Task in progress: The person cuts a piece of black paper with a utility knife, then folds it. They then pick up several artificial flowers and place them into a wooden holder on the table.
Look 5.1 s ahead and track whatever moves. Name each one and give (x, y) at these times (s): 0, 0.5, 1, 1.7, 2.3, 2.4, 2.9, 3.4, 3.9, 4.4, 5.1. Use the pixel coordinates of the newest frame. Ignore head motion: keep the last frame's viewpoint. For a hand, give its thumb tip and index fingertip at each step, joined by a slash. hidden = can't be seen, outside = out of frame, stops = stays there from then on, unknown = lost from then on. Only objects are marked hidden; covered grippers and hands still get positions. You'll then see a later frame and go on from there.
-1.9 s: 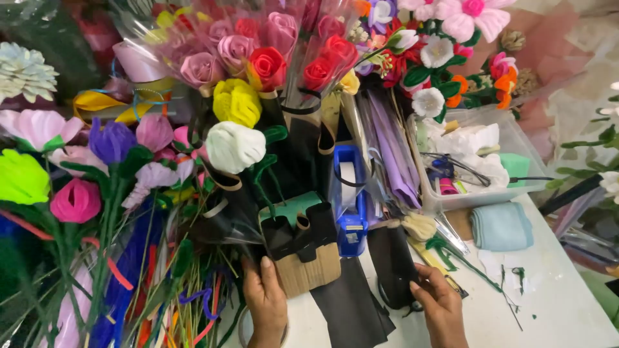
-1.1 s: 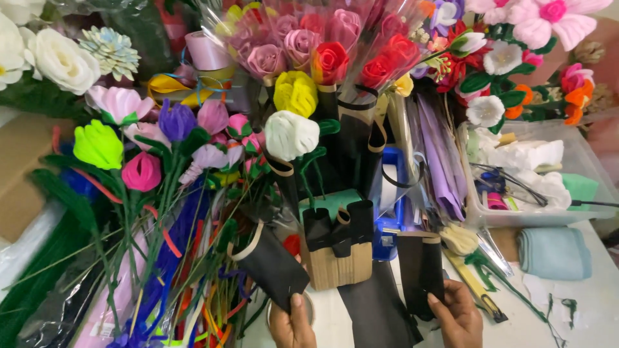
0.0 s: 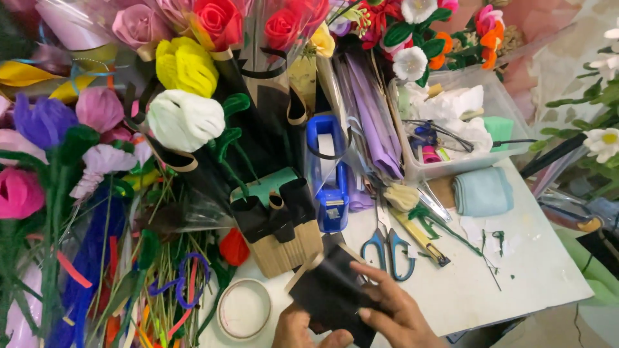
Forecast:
black paper sheet with gold edge: (331, 293) (312, 306) (301, 292) (289, 288) (287, 292) (286, 293) (288, 291) (288, 293) (287, 298) (289, 291) (326, 315)
yellow utility knife: (418, 235) (418, 235) (410, 226) (438, 277) (356, 299) (355, 299) (354, 301) (352, 299) (357, 303) (365, 298) (389, 268)
left hand: (350, 321)/(341, 293) (333, 306)/(314, 301) (315, 288)/(300, 287) (303, 283)/(302, 280) (301, 286)/(298, 283) (302, 286)/(300, 285) (302, 286)/(302, 285) (303, 286)/(299, 285) (305, 288)/(310, 302) (304, 284)/(307, 291) (333, 319)/(325, 292)
right hand: (362, 307)/(354, 264) (349, 299)/(338, 267) (422, 250)/(416, 223) (443, 285)/(431, 264) (387, 315)/(364, 286) (386, 314)/(363, 286) (384, 314)/(361, 288) (382, 311)/(360, 286) (369, 308)/(351, 293) (375, 303)/(358, 295) (370, 291)/(372, 293)

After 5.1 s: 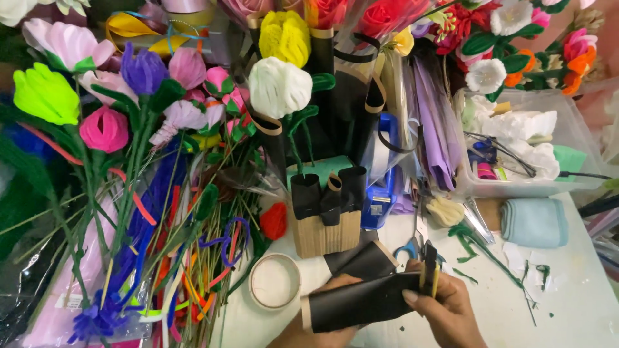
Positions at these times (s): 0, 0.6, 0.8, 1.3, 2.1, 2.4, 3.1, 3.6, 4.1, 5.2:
black paper sheet with gold edge: (359, 302) (357, 289) (369, 290) (364, 279) (361, 266) (360, 266) (358, 257) (357, 255) (363, 252) (358, 255)
yellow utility knife: (429, 271) (413, 257) (386, 276) (399, 253) (391, 289) (390, 289) (385, 279) (387, 281) (394, 281) (386, 287)
left hand: (364, 307)/(359, 280) (356, 272)/(359, 269) (360, 274)/(360, 257) (344, 266)/(346, 279) (341, 261)/(348, 273) (342, 262)/(349, 273) (345, 258)/(349, 264) (352, 258)/(354, 263) (354, 258)/(355, 263) (351, 261)/(352, 269)
right hand: (401, 290)/(402, 293) (395, 268)/(381, 255) (376, 283)/(391, 292) (399, 264)/(390, 266) (397, 302)/(401, 289) (396, 301)/(400, 288) (389, 292)/(391, 274) (391, 295)/(390, 279) (393, 302)/(405, 284) (387, 296)/(384, 296)

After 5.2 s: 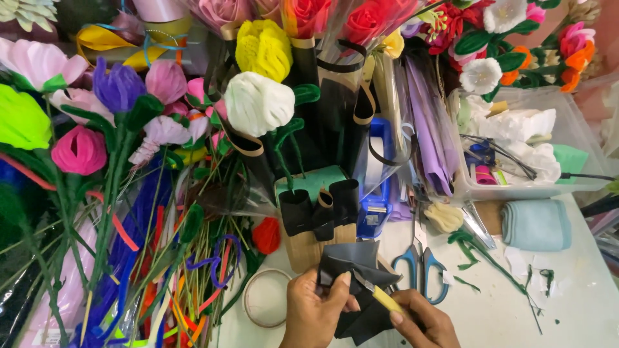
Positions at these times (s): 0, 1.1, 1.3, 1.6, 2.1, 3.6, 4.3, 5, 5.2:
black paper sheet with gold edge: (356, 268) (356, 268) (359, 268) (357, 270) (368, 274) (394, 279) (385, 276) stops
yellow utility knife: (387, 301) (391, 294) (389, 298) (387, 300) (448, 284) (445, 263) stops
left hand: (349, 275)/(350, 283) (350, 278)/(353, 282) (351, 277)/(353, 284) (352, 279)/(355, 289) (354, 281)/(358, 291) (373, 297)/(365, 305) (371, 292)/(370, 296) (377, 295)/(373, 302) (376, 298)/(374, 301)
right hand: (388, 307)/(385, 307) (395, 305)/(395, 295) (392, 305)/(387, 306) (395, 308)/(383, 316) (449, 286)/(431, 292) (392, 299)/(380, 294) (389, 302)/(388, 300) (391, 303)/(392, 303) (390, 302)/(396, 311)

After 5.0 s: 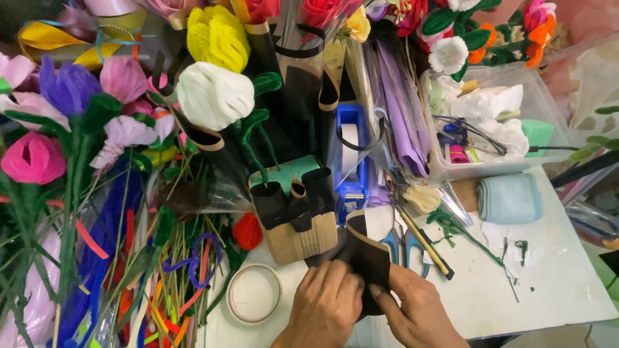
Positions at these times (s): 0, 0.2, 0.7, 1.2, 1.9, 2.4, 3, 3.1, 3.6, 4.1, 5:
black paper sheet with gold edge: (368, 261) (371, 260) (377, 268) (374, 266) (356, 253) (356, 251) (359, 256) (360, 256) (371, 258) (387, 258) (385, 269)
left hand: (359, 281)/(356, 287) (359, 283)/(358, 286) (357, 287)/(359, 285) (357, 283)/(358, 281) (356, 284)/(353, 282) (358, 279)/(358, 269) (357, 282)/(357, 285) (357, 279)/(358, 284) (355, 273)/(355, 275) (373, 284)/(368, 286) (383, 281)/(348, 232)
right hand: (376, 287)/(377, 287) (375, 286)/(382, 294) (373, 285)/(376, 283) (372, 280)/(358, 271) (373, 287)/(380, 293) (373, 282)/(385, 294) (372, 281)/(383, 291) (370, 280)/(368, 286) (377, 269)/(387, 270) (380, 278)/(380, 284) (482, 255)/(489, 239)

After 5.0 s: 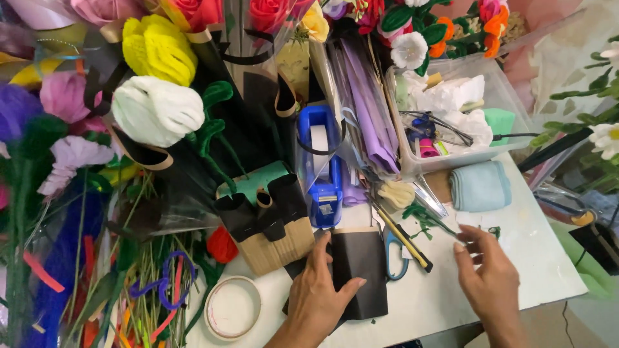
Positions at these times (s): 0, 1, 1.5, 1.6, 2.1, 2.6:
black paper sheet with gold edge: (358, 273) (339, 284) (334, 287) (335, 283) (325, 303) (325, 303)
left hand: (361, 282)/(324, 235) (335, 291)/(304, 240) (320, 282)/(303, 258) (324, 280)/(307, 252) (335, 288)/(337, 241) (324, 289)/(319, 253)
right hand: (455, 247)/(461, 229) (355, 276)/(346, 259) (368, 265)/(371, 268) (401, 244)/(397, 235) (458, 211)/(458, 203) (440, 231)/(441, 218)

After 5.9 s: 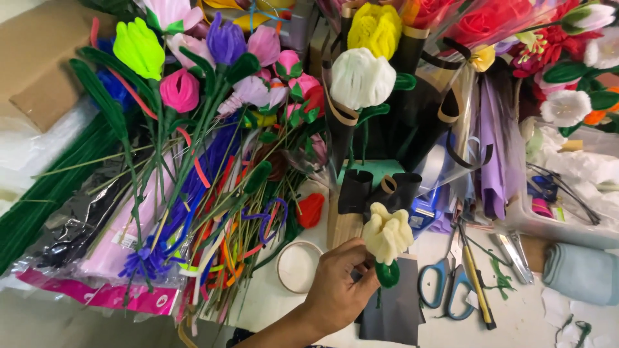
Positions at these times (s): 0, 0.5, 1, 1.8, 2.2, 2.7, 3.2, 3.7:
cream pipe-cleaner flower: (387, 233) (390, 235) (410, 239) (494, 241) (470, 239) stops
white pipe-cleaner flower: (362, 78) (362, 78) (362, 78) (362, 78) (362, 78) (356, 82) (332, 88) (306, 89)
left hand: (388, 264)/(382, 270) (392, 265)/(387, 273) (403, 270)/(393, 278) (382, 246)/(359, 225) (370, 237)/(321, 194) (369, 228)/(320, 173) (369, 230)/(336, 182) (370, 231)/(332, 176)

